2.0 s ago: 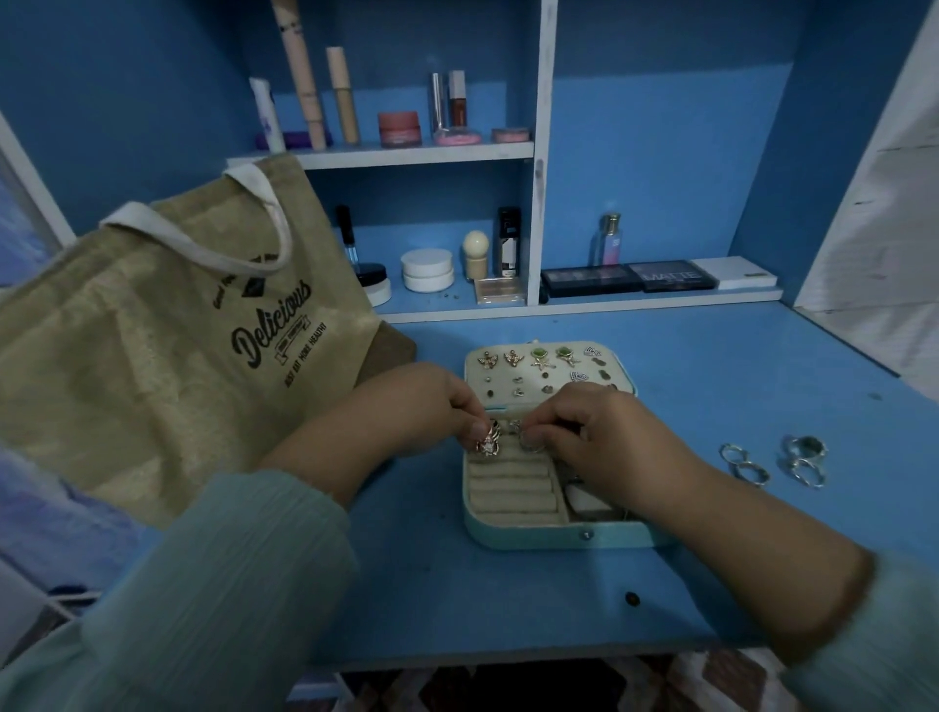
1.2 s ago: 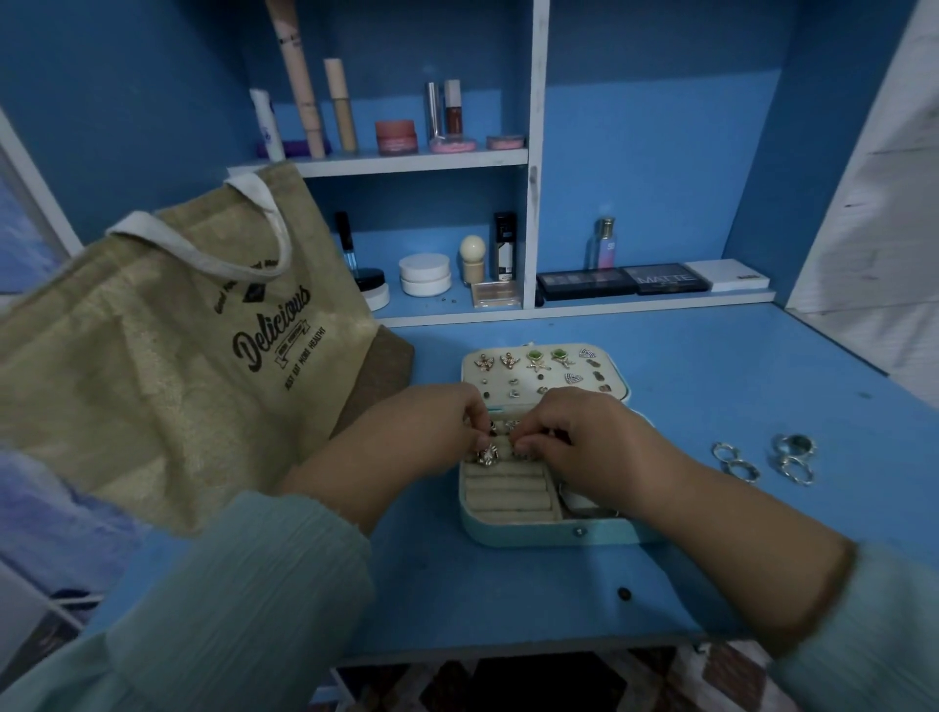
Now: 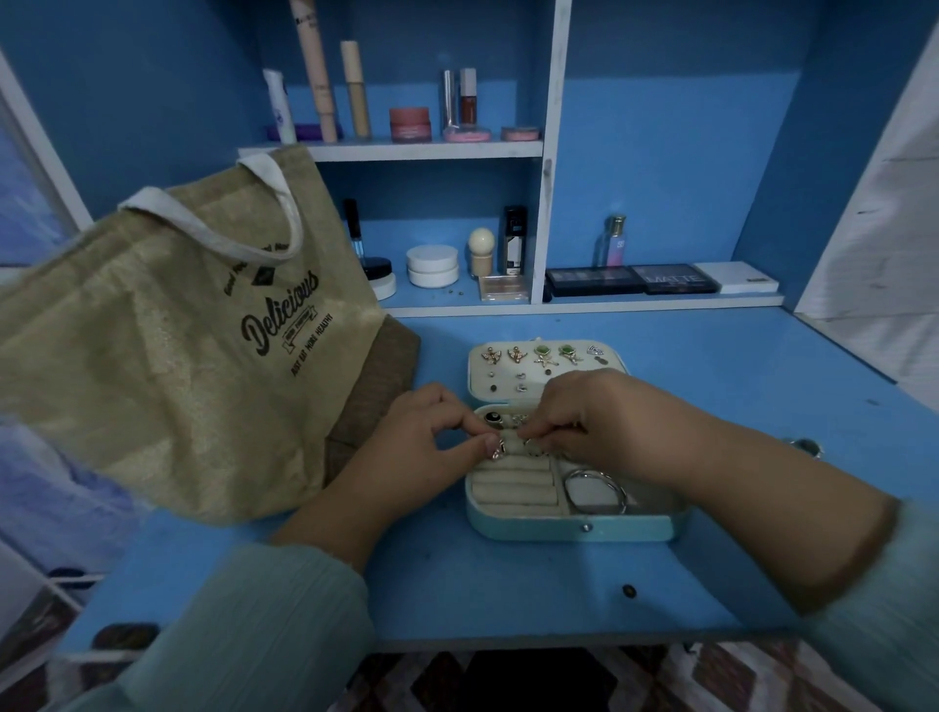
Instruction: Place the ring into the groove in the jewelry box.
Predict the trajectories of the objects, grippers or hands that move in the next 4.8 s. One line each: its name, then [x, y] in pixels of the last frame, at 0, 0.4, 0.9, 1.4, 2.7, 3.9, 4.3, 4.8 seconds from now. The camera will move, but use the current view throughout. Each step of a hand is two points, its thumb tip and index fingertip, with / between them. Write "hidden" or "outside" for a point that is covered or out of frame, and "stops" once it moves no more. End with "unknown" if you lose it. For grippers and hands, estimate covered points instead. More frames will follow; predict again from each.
thin silver ring: [733, 454] [733, 454] [733, 454] [733, 454] [733, 454] [740, 454] [737, 442] [639, 421]
wide patterned silver ring: [805, 448] [805, 448] [805, 448] [805, 448] [805, 448] [817, 445] [836, 427] [709, 424]
left hand: [499, 442]/[500, 441] [503, 446]/[501, 441] [504, 445]/[504, 447] [496, 445]/[498, 441] [747, 446]/[740, 436] [768, 434]/[756, 429] [746, 414]/[732, 413] [653, 406]/[645, 415]
right hand: [532, 437]/[507, 429] [526, 437]/[510, 431] [522, 445]/[507, 446] [529, 439]/[512, 443] [832, 438]/[799, 431] [817, 440]/[808, 441] [826, 421]/[832, 442] [711, 403]/[705, 411]

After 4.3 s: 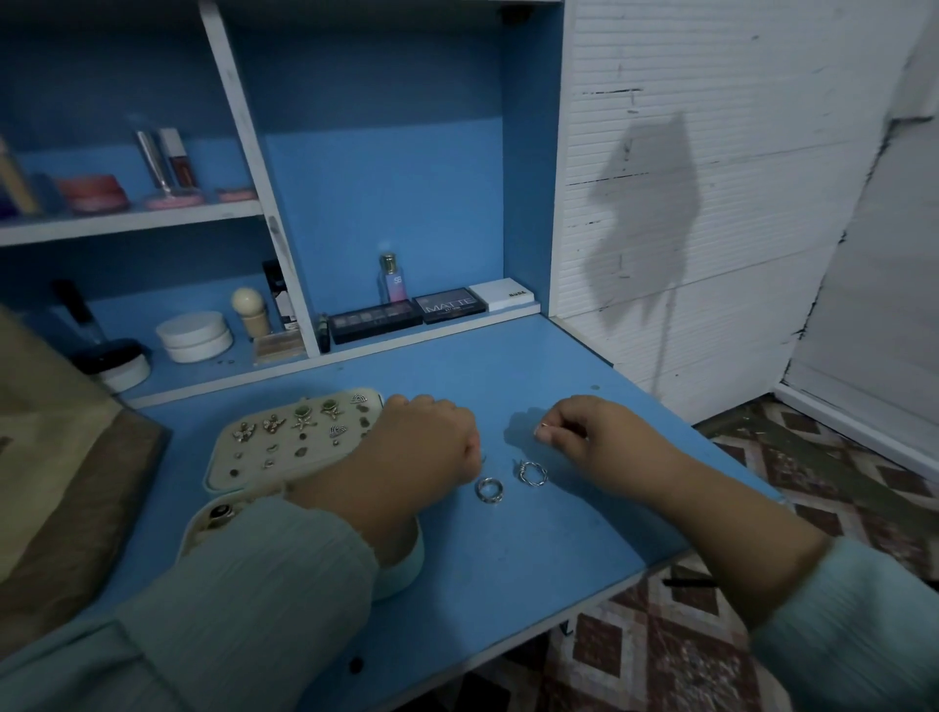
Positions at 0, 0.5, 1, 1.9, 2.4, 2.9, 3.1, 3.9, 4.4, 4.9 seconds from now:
thin silver ring: [481, 460] [354, 480] [206, 555] hidden hidden hidden hidden hidden hidden hidden
wide patterned silver ring: [544, 427] [407, 468] [261, 535] [243, 546] [240, 556] [252, 550] [255, 550] [259, 547] stops
left hand: [476, 434]/[473, 434] [363, 460]/[351, 475] [200, 528]/[216, 519] [232, 541]/[250, 523] [231, 545]/[250, 531] [217, 548]/[235, 538] [219, 546]/[238, 537] [359, 486]/[368, 500] [505, 487]/[503, 470] [505, 477]/[497, 471]
right hand: [536, 424]/[546, 440] [409, 445]/[398, 456] [252, 514]/[235, 503] [228, 548]/[215, 524] [233, 554]/[229, 549] [259, 546]/[242, 556] [258, 542]/[248, 550] [411, 497]/[405, 511] [542, 483]/[528, 465] [512, 465]/[522, 455]

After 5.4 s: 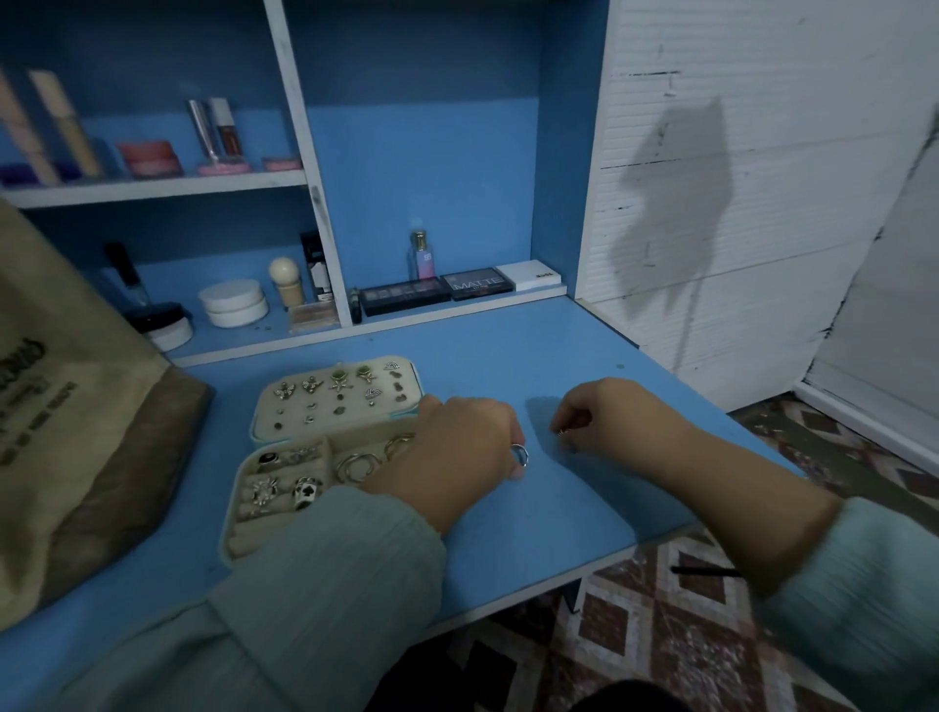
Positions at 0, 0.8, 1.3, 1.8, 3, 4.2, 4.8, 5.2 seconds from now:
silver band ring: [519, 455] [344, 459] [235, 522] [234, 529] hidden hidden [249, 537] hidden
slim decorated silver ring: hidden [401, 455] [262, 518] [267, 520] [264, 535] [279, 529] stops
left hand: [525, 457]/[520, 432] [360, 435]/[378, 423] [258, 505]/[281, 479] [247, 503]/[279, 491] [257, 484]/[277, 473] [277, 491]/[282, 487] [272, 491]/[288, 487] [276, 499]/[281, 494]
right hand: [561, 434]/[549, 424] [410, 433]/[400, 443] [287, 502]/[268, 504] [281, 513]/[269, 512] [274, 527]/[264, 529] [276, 524]/[272, 514] stops

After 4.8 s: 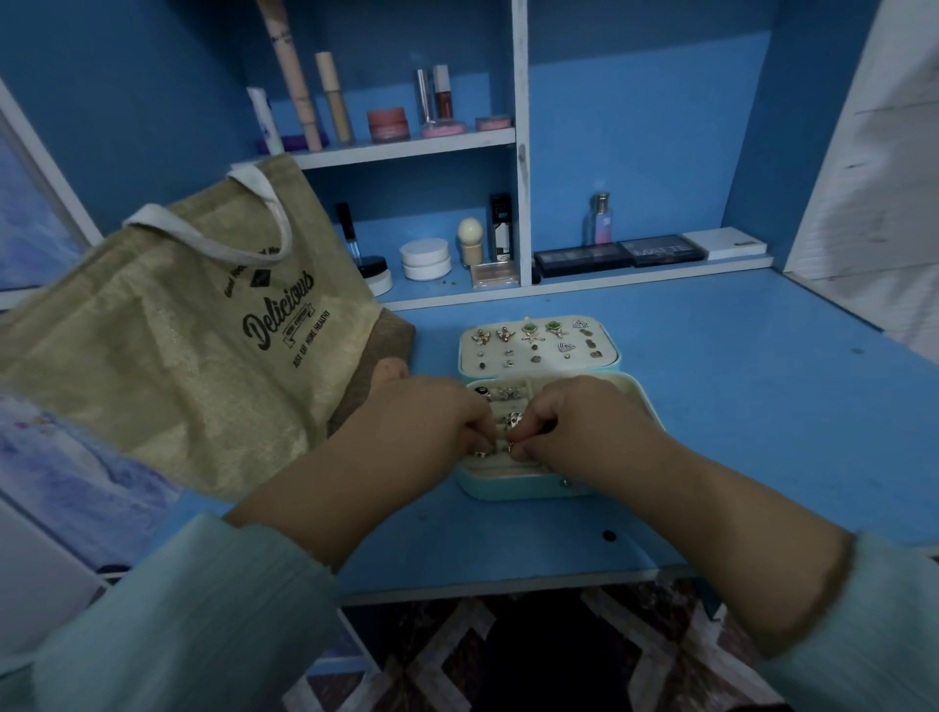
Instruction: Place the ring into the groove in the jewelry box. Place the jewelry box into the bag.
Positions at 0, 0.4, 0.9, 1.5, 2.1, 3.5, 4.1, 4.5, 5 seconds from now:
mint green jewelry box: [550, 429] [550, 429] [550, 429] [550, 429] [550, 429] [551, 416] [558, 408] [559, 418] [558, 422]
left hand: [494, 417]/[502, 418] [495, 425]/[495, 423] [486, 423]/[494, 429] [485, 432]/[489, 442] [485, 433]/[497, 429] [457, 332]/[466, 339] [453, 301]/[460, 330] [476, 399]/[457, 367] [485, 414]/[480, 373]
right hand: [503, 448]/[496, 439] [503, 448]/[494, 439] [507, 449]/[499, 441] [500, 437]/[496, 442] [505, 441]/[499, 443] [604, 337]/[607, 343] [645, 269]/[634, 314] [631, 393]/[634, 365] [629, 407]/[620, 364]

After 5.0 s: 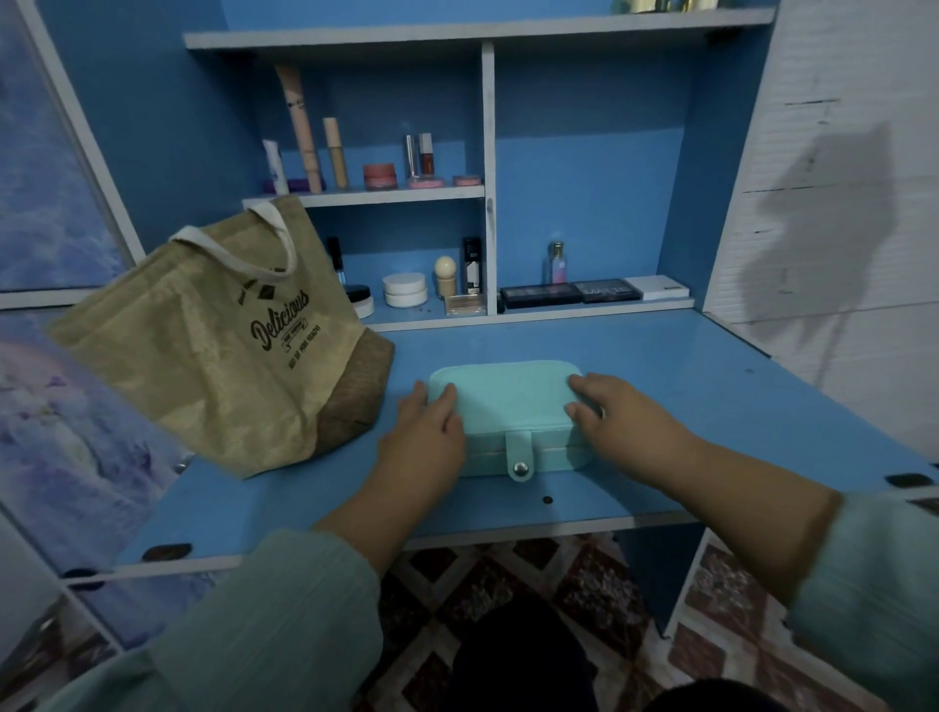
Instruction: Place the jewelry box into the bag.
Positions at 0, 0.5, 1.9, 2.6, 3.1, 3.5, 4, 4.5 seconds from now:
mint green jewelry box: [512, 417] [512, 418] [511, 417] [559, 408] stops
tan tote bag: [238, 341] [238, 341] [238, 341] [238, 341] [238, 341] [238, 341] [249, 343] [300, 277]
left hand: [452, 405]/[449, 375] [477, 446]/[489, 381] [472, 436]/[443, 371] [521, 406]/[475, 367] [470, 375]/[463, 361] [229, 287]/[186, 243] [157, 272]/[140, 326] [215, 186]/[201, 246]
right hand: [565, 399]/[561, 369] [548, 422]/[514, 386] [514, 460]/[506, 386] [588, 433]/[605, 373] [575, 355]/[598, 358] [391, 286]/[383, 241] [259, 254]/[220, 222] [345, 193]/[347, 192]

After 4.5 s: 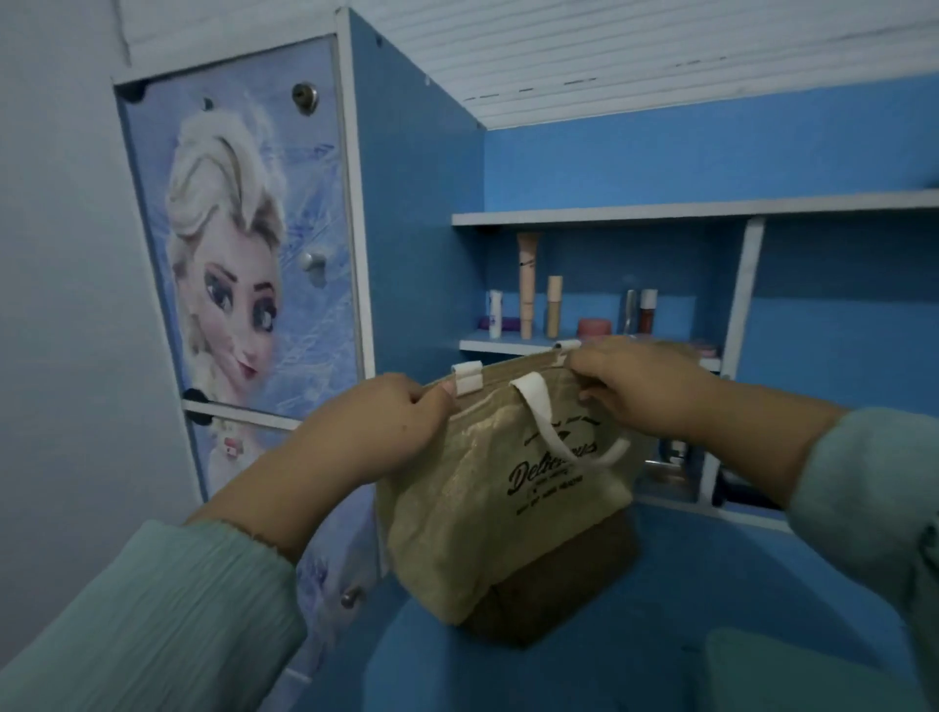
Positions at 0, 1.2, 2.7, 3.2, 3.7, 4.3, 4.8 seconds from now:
mint green jewelry box: [800, 678] [800, 678] outside outside outside outside outside
tan tote bag: [514, 492] [766, 529] [790, 611] [792, 611] [809, 628] [854, 665] [810, 675]
left hand: [454, 379]/[426, 425] [605, 457]/[615, 403] [608, 520]/[633, 459] [614, 528]/[636, 455] [633, 540]/[647, 456] [649, 583]/[681, 465] [670, 557]/[697, 469]
right hand: [570, 383]/[575, 387] [840, 579]/[808, 559] outside outside outside outside outside

